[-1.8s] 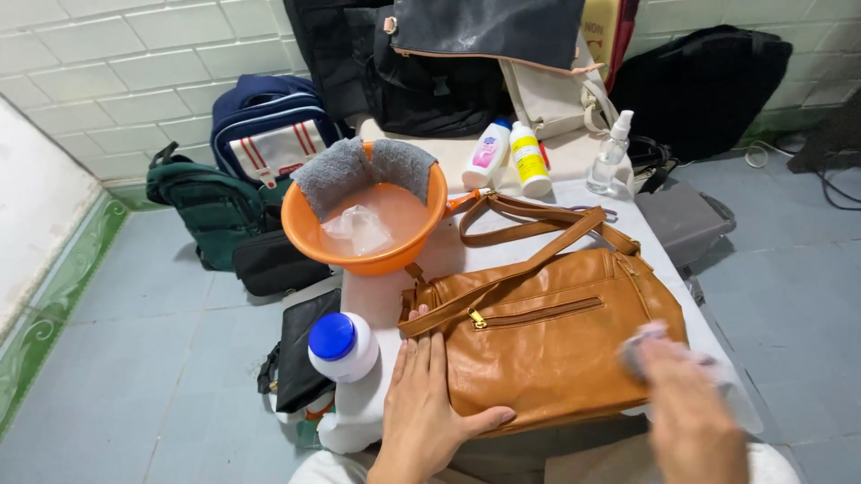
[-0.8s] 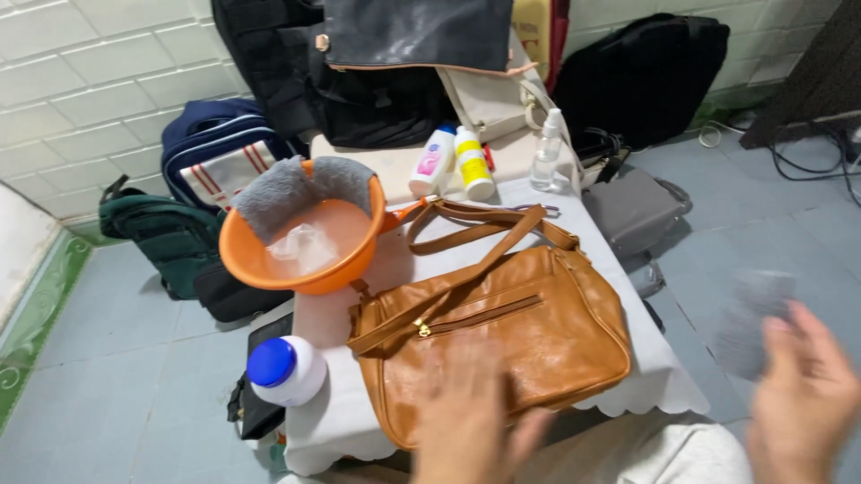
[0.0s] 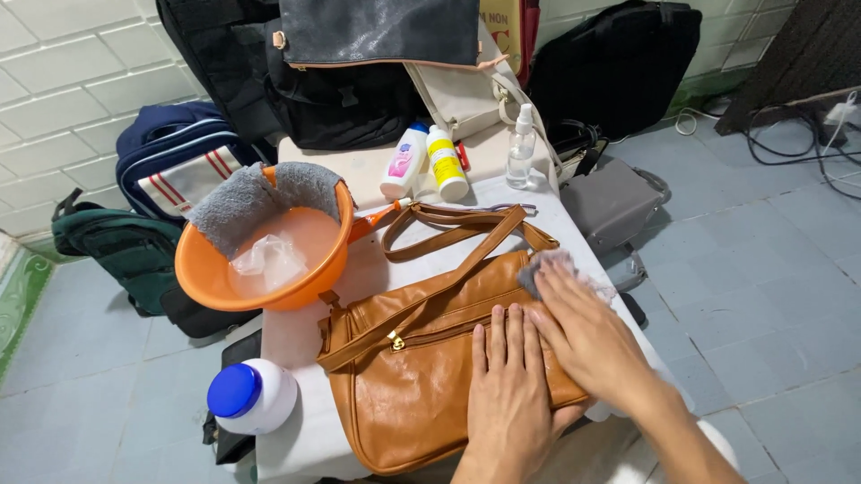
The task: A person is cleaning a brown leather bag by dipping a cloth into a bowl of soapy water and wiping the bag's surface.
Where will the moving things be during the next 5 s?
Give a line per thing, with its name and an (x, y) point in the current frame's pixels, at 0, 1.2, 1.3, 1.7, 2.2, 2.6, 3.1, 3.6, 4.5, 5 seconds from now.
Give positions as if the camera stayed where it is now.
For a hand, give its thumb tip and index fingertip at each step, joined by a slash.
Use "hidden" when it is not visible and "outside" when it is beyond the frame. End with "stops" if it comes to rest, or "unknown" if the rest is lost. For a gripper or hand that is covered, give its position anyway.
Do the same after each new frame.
small grey and pink cloth: (554, 276) (645, 355) (650, 357) (569, 297) (547, 273) (557, 298) (586, 346) (647, 322) (578, 330) (618, 408)
left hand: (593, 401)/(527, 319) (609, 405)/(523, 319) (604, 394)/(524, 319) (599, 389)/(521, 319) (592, 391)/(529, 321) (587, 389)/(528, 319) (594, 382)/(522, 319) (530, 326)/(525, 332) (518, 337)/(511, 331) (519, 335)/(508, 322)
right hand: (536, 311)/(538, 272) (692, 351)/(663, 331) (693, 340)/(671, 327) (585, 332)/(557, 305) (547, 309)/(530, 269) (565, 335)/(536, 298) (616, 392)/(589, 352) (664, 337)/(648, 301) (566, 369)/(562, 352) (657, 422)/(648, 417)

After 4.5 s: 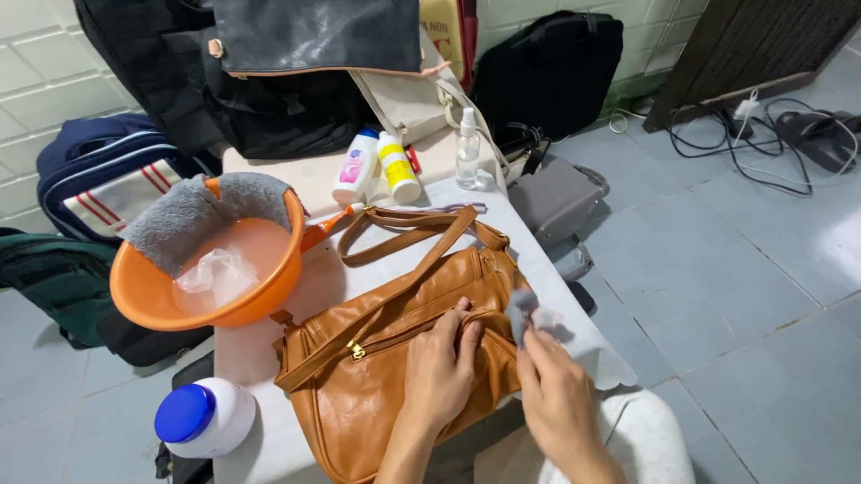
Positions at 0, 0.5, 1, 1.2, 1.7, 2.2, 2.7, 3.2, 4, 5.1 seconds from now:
small grey and pink cloth: (531, 317) (574, 387) (530, 356) (531, 418) (610, 380) (557, 358) (547, 356) (539, 343) (559, 360) (570, 362)
right hand: (523, 355)/(518, 339) (609, 396)/(601, 392) (535, 415)/(519, 376) (588, 429)/(541, 404) (652, 363)/(635, 343) (557, 353)/(562, 316) (542, 312)/(530, 322) (542, 302)/(540, 314) (546, 334)/(542, 320) (593, 367)/(602, 344)

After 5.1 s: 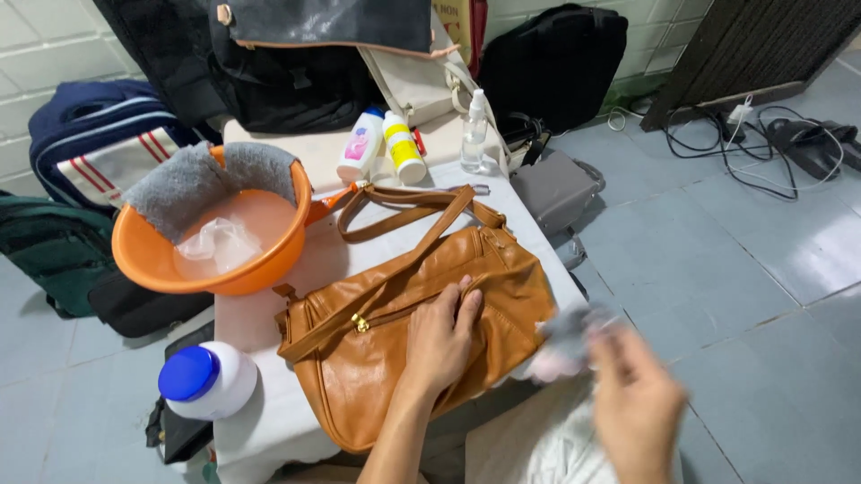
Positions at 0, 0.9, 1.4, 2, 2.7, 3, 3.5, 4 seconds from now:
small grey and pink cloth: (570, 340) (573, 221) (536, 303) (540, 326) (436, 364) (401, 399) (389, 398) (533, 387)
left hand: (475, 293)/(469, 310) (480, 302)/(468, 322) (483, 301)/(472, 295) (423, 363)/(405, 375) (414, 343)/(417, 361) (412, 338)/(414, 357) (412, 334)/(412, 352) (427, 422)/(406, 367)
right hand: (593, 345)/(602, 325) (576, 227)/(570, 210) (539, 340)/(539, 313) (508, 360)/(512, 340) (437, 389)/(428, 356) (388, 450)/(374, 424) (382, 442)/(379, 410) (554, 388)/(554, 358)

